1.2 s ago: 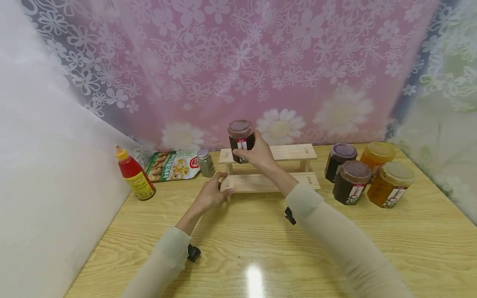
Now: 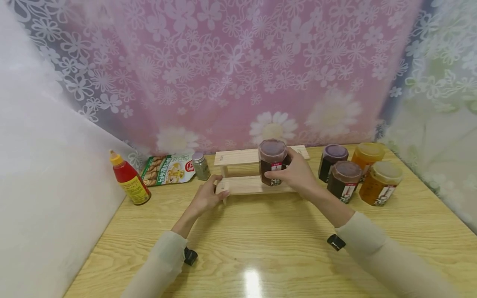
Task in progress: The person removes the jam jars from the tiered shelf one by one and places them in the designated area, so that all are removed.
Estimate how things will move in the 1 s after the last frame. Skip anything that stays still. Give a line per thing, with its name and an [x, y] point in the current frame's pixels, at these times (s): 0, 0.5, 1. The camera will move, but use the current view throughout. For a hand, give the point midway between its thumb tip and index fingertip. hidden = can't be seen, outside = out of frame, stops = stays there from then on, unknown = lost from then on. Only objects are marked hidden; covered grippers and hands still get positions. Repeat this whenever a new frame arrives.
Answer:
dark red jam jar: [273, 162] [306, 180] hidden
right hand: [276, 161] [311, 175] unknown

